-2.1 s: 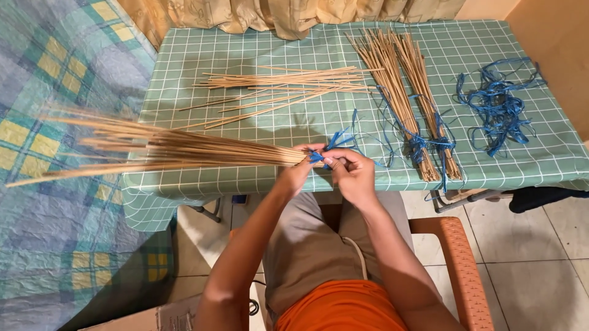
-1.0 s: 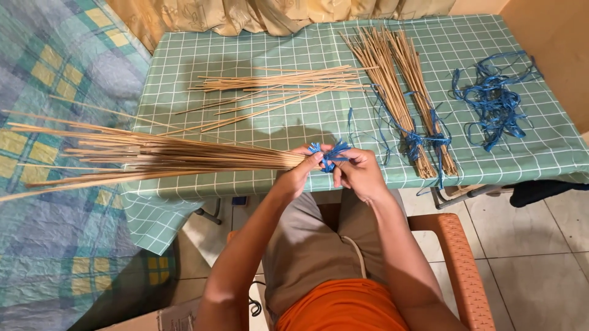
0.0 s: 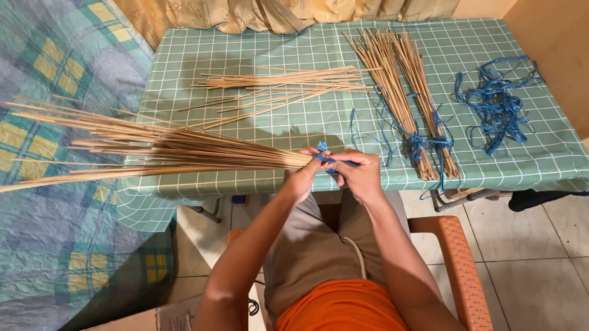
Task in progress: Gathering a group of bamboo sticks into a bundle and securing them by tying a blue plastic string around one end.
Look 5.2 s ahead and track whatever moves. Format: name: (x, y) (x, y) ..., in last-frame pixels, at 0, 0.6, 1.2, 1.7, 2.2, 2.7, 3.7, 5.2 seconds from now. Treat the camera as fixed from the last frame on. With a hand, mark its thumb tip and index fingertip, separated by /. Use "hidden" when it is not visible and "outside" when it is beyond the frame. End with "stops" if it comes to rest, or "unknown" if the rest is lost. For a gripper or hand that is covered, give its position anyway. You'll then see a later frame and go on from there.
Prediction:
thick bundle of bamboo sticks: (198, 151) (199, 147) (199, 148) (194, 170) (193, 164) (191, 166) (195, 142) (197, 119)
blue plastic string: (327, 158) (323, 162) (323, 160) (327, 154) (330, 157) (328, 157) (330, 167) (315, 162)
left hand: (326, 153)/(321, 152) (324, 148)/(319, 149) (327, 148)/(322, 151) (331, 152)/(321, 158) (336, 160)/(329, 167) (331, 160)/(322, 166) (334, 167)/(322, 176) (300, 137)/(293, 142)
right hand: (326, 162)/(330, 154) (331, 159)/(321, 154) (325, 160)/(329, 148) (335, 155)/(333, 155) (335, 158)/(329, 152) (333, 161)/(336, 150) (335, 171)/(336, 170) (326, 176)/(334, 183)

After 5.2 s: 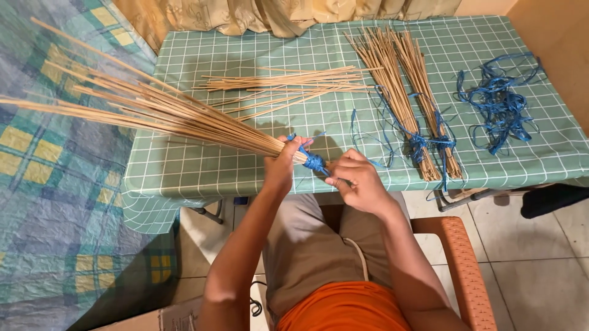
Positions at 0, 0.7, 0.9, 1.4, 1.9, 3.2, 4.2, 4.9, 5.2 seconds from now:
thick bundle of bamboo sticks: (198, 120) (253, 94) (274, 90) (405, 84) stops
blue plastic string: (315, 163) (335, 178) (354, 161) (434, 133) (438, 149) stops
left hand: (300, 138)/(293, 143) (337, 158)/(332, 151) (334, 157)/(324, 130) (311, 150)/(309, 137) (313, 153)/(316, 148) (295, 153)/(296, 159) (289, 143)/(292, 146) (284, 141)/(286, 141) (283, 140)/(286, 142)
right hand: (326, 177)/(334, 184) (325, 190)/(323, 146) (336, 172)/(335, 134) (416, 132)/(427, 107) (403, 174)/(405, 163) (409, 159)/(408, 151) (409, 168)/(400, 166) (410, 164)/(407, 162) (397, 166)/(393, 164)

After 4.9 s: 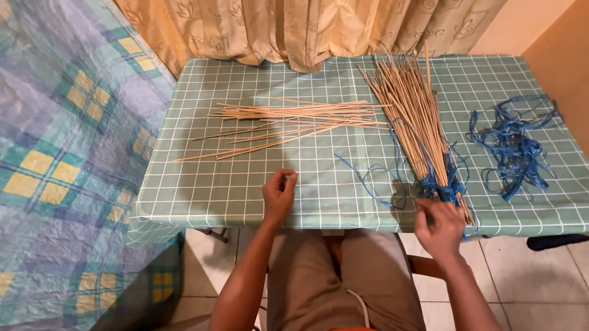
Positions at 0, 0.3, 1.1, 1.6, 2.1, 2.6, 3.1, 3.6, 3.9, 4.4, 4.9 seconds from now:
thin bunch of bamboo sticks: (293, 112) (293, 112) (293, 112) (284, 109) (292, 126) (289, 127) (270, 176) (267, 180) (269, 180) (268, 184) (266, 183)
left hand: (293, 177)/(295, 176) (292, 176)/(295, 178) (312, 178)/(320, 181) (319, 183)/(322, 184) (316, 181)/(321, 184) (309, 175)/(319, 180) (301, 165)/(315, 175) (282, 160)/(296, 164) (284, 163)/(298, 166) (296, 167)/(308, 171) (294, 167)/(304, 170)
right hand: (420, 208)/(416, 206) (406, 209)/(402, 207) (354, 137)/(356, 120) (346, 130)/(341, 95) (335, 139)/(335, 132) (332, 140)/(331, 141) (326, 181)/(321, 174) (368, 166)/(377, 144) (375, 172)/(382, 151) (361, 181)/(370, 157) (353, 193)/(365, 161)

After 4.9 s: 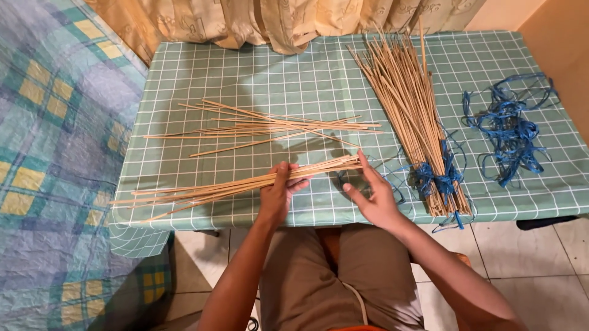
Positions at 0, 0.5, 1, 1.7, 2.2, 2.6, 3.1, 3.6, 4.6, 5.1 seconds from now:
left hand: (284, 164)/(294, 166) (290, 167)/(299, 170) (296, 169)/(305, 173) (300, 173)/(306, 177) (299, 171)/(306, 175) (301, 171)/(305, 176) (294, 168)/(301, 175) (287, 165)/(296, 174) (284, 163)/(295, 171) (281, 163)/(294, 171)
right hand: (347, 190)/(360, 155) (350, 183)/(352, 174) (348, 183)/(348, 173) (348, 183)/(351, 177) (342, 184)/(345, 182) (339, 182)/(343, 176) (373, 161)/(373, 161) (364, 167)/(364, 162) (367, 170)/(362, 161) (364, 173)/(360, 162)

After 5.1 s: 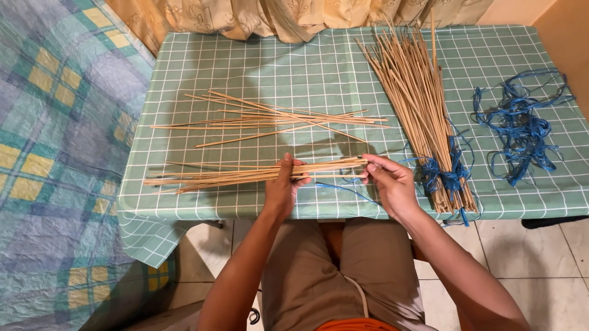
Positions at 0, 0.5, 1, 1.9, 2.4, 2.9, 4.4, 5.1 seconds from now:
left hand: (286, 156)/(298, 164) (285, 155)/(297, 161) (285, 157)/(300, 163) (295, 161)/(307, 168) (297, 162)/(311, 168) (298, 162)/(309, 169) (291, 158)/(305, 169) (291, 157)/(295, 146)
right hand: (369, 167)/(365, 156) (370, 164)/(366, 156) (369, 163)/(367, 158) (358, 169)/(360, 165) (360, 169)/(362, 166) (372, 162)/(370, 163) (365, 175)/(361, 163) (356, 144)/(355, 133)

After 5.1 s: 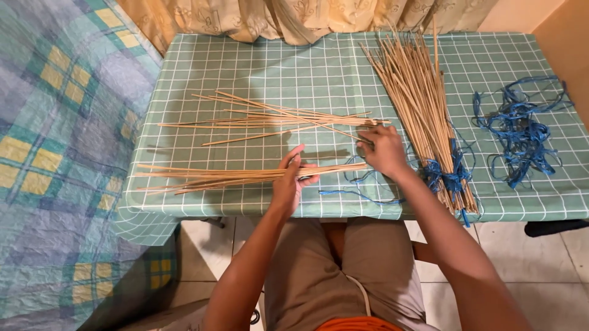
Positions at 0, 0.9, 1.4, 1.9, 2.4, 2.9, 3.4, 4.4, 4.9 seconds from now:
few bamboo sticks: hidden (292, 113) (292, 113) (297, 113) (299, 114) (316, 107) hidden hidden hidden
left hand: (298, 156)/(301, 145) (299, 157)/(307, 165) (296, 158)/(302, 149) (292, 156)/(299, 152) (295, 154)/(303, 148) (301, 159)/(314, 159) (305, 159)/(315, 158) (294, 157)/(297, 155) (289, 154)/(294, 150)
right hand: (361, 145)/(360, 135) (370, 158)/(364, 153) (371, 132)/(367, 126) (370, 128)/(364, 124) (377, 140)/(368, 137) (375, 149)/(369, 152) (358, 169)/(354, 167) (370, 167)/(371, 145) (375, 160)/(386, 135)

